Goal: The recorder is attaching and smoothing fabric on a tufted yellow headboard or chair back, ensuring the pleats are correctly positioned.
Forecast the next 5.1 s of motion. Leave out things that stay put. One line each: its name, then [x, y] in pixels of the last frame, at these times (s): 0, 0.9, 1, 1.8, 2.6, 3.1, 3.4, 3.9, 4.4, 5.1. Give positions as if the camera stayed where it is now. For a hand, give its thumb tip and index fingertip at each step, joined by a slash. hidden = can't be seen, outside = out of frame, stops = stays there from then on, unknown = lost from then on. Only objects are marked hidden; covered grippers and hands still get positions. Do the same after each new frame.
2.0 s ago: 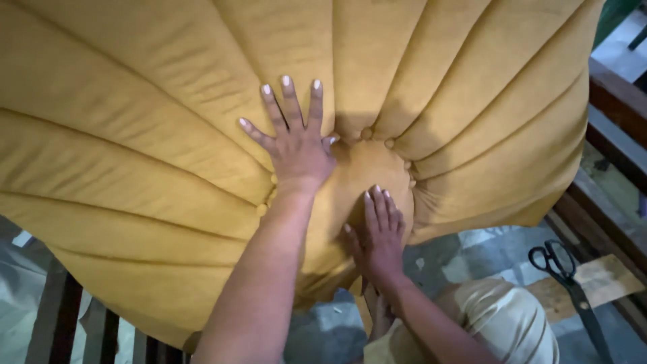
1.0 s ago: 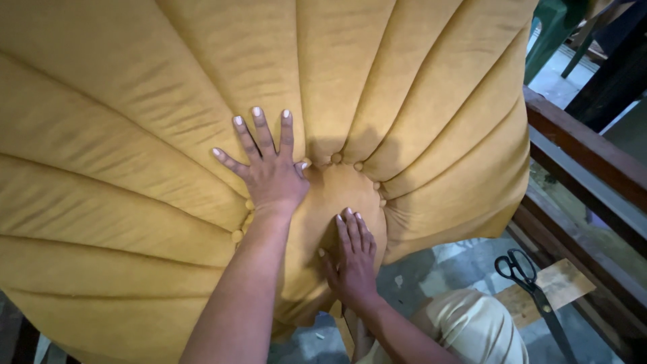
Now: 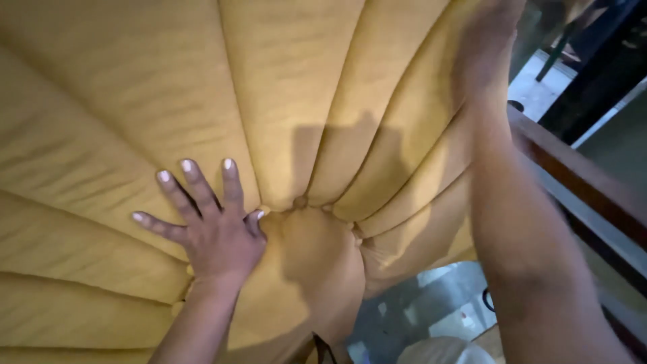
yellow tufted upholstery fabric: [258, 187] [263, 184] [257, 183] [260, 190] [219, 203] [210, 197] [219, 196] [217, 196] [216, 199] [191, 223]
left hand: [259, 215]/[228, 165] [265, 209]/[234, 164] [263, 212]/[232, 165] [261, 212]/[236, 166] [264, 213]/[238, 167] [263, 199]/[224, 157] [256, 187]/[233, 154] [262, 184]/[247, 152] [100, 243]/[32, 215] outside
right hand: [465, 27]/outside [344, 187]/[359, 137] [333, 228]/[334, 189] [325, 144]/[339, 89] [249, 122]/[236, 62] [272, 196]/[245, 150] [268, 193]/[250, 150] [255, 201]/[247, 150] [265, 215]/[261, 151] [271, 204]/[274, 141]

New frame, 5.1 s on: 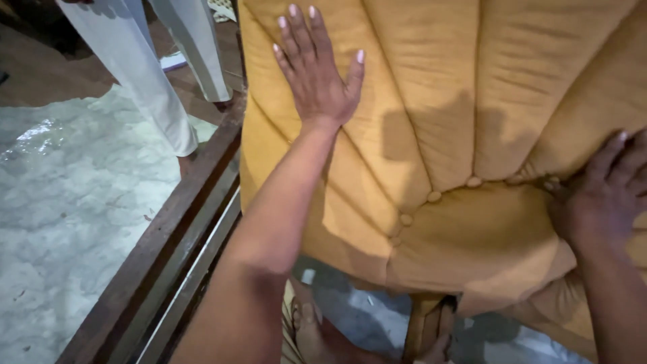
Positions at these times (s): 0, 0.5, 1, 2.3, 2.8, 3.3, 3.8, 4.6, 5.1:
left hand: [360, 51]/[309, 9] [384, 119]/[342, 78] [410, 173]/[424, 136] [413, 185]/[433, 154] [411, 184]/[432, 155] [409, 181]/[430, 152] [412, 180]/[434, 152] [409, 179]/[433, 152] [412, 185]/[430, 153]
right hand: [541, 180]/[623, 135] [537, 178]/[618, 134] [535, 174]/[615, 126] [538, 172]/[614, 129] [535, 173]/[611, 126] [534, 175]/[610, 129] [434, 226]/[451, 199] [404, 249]/[402, 230] [398, 251]/[395, 231]

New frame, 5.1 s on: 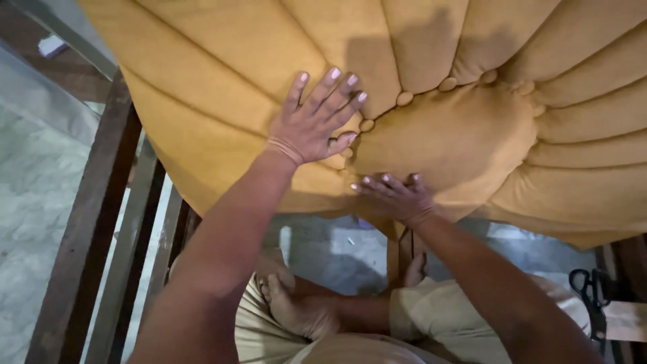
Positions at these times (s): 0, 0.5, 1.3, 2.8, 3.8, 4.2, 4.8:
right hand: [364, 200]/[355, 183] [371, 227]/[357, 213] [443, 90]/[471, 84] [432, 93]/[458, 96] [411, 144]/[438, 111] [371, 187]/[377, 160] [445, 97]/[470, 105]

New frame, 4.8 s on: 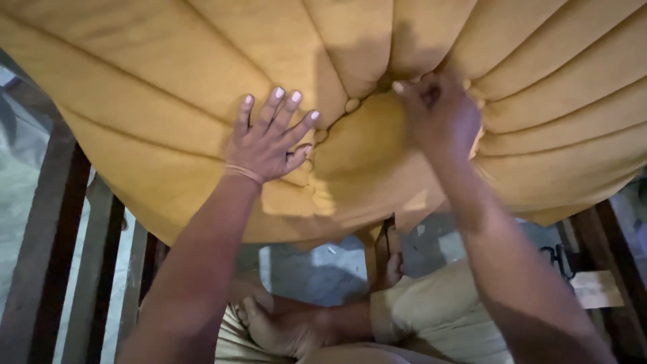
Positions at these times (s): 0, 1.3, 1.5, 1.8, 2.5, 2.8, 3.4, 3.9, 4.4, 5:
yellow tufted upholstery fabric: [372, 66] [369, 65] [371, 59] [372, 57] [371, 54] [373, 55] [374, 53] [368, 56] stops
right hand: [394, 98]/[419, 103] [380, 84]/[396, 79] [349, 127]/[369, 91] [379, 116]/[401, 82] [379, 115]/[393, 88] [340, 158]/[346, 117] [413, 128]/[449, 92] [409, 175]/[449, 152] [365, 168]/[382, 133] [336, 144]/[351, 107]

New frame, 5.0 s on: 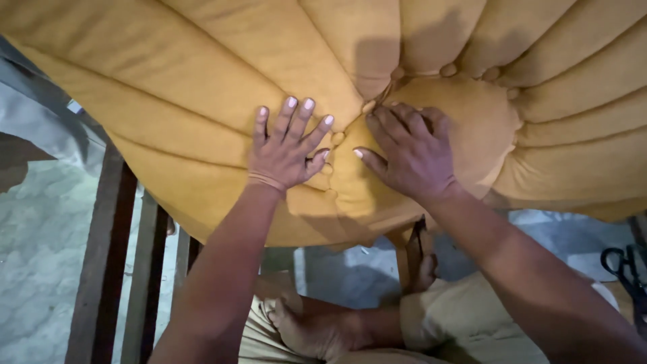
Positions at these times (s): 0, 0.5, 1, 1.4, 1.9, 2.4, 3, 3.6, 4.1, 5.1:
right hand: [360, 152]/[372, 114] [355, 153]/[370, 115] [356, 153]/[368, 114] [361, 155]/[373, 118] [369, 152]/[378, 126] [364, 210]/[355, 186] [371, 215]/[353, 205] [385, 203]/[400, 169] [378, 222]/[377, 200] [378, 223]/[376, 197]

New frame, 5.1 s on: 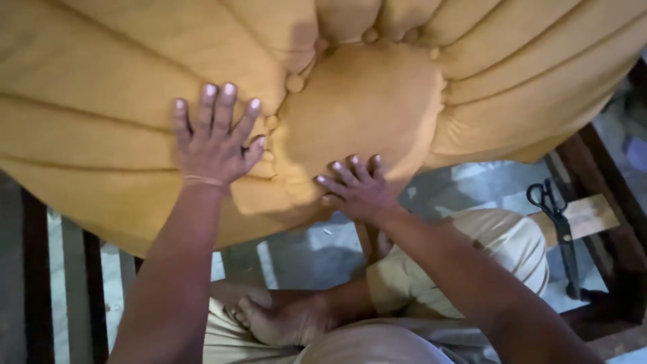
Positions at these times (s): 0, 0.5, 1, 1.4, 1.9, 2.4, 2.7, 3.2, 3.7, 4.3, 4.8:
yellow tufted upholstery fabric: [308, 45] [308, 47] [294, 48] [284, 55] [280, 59] [282, 56] [279, 54] [280, 52] [268, 60] [276, 58] [280, 56]
left hand: [261, 137]/[257, 98] [259, 135]/[255, 100] [256, 139]/[249, 104] [256, 145]/[245, 113] [253, 148]/[242, 116] [255, 148]/[242, 115] [253, 148]/[240, 115] [249, 148]/[237, 114] stops
right hand: [329, 204]/[323, 179] [326, 200]/[323, 179] [322, 192]/[325, 171] [296, 110]/[311, 90] [281, 103]/[304, 91] [278, 100]/[304, 87] [274, 96]/[300, 83] [283, 77]/[304, 66] [264, 134]/[266, 103] [270, 147]/[261, 121] [339, 100]/[361, 59]

